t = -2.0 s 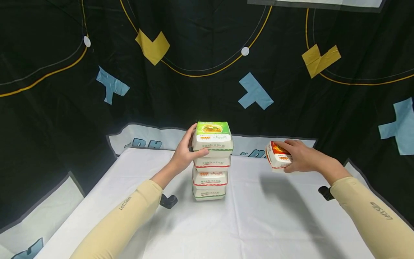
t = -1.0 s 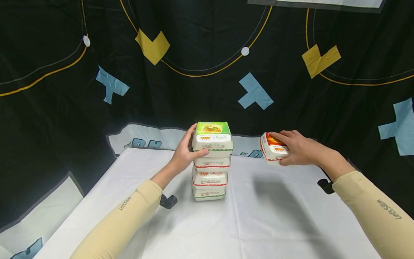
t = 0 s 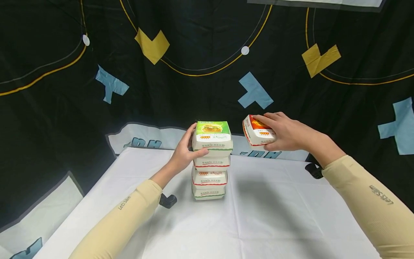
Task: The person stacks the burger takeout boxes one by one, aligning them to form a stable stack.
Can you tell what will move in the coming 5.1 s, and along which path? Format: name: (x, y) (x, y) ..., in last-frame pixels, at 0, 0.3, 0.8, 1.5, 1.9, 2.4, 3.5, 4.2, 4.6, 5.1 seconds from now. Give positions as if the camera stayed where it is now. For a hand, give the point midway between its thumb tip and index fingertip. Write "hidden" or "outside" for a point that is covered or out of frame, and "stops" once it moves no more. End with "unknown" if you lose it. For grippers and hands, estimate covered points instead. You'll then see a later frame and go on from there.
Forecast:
red and white burger box: (258, 132) (253, 125) (246, 119) (226, 116) (217, 117) (212, 118) stops
right hand: (253, 132) (249, 126) (241, 120) (221, 117) (211, 116) (204, 117) (203, 117) (203, 118) (204, 119) (203, 121)

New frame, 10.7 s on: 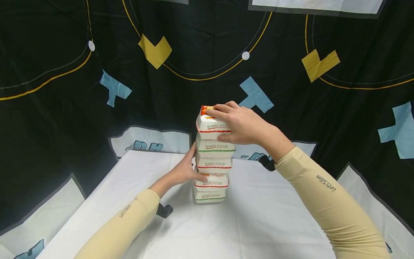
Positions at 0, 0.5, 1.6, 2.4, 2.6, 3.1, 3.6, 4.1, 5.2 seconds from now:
red and white burger box: (214, 122) (214, 122) hidden (213, 122) (213, 122) (210, 124) (207, 127) (208, 126) (213, 121)
left hand: (201, 158) (201, 157) (199, 154) (200, 155) (200, 156) (200, 156) (196, 151) (195, 142) (199, 139)

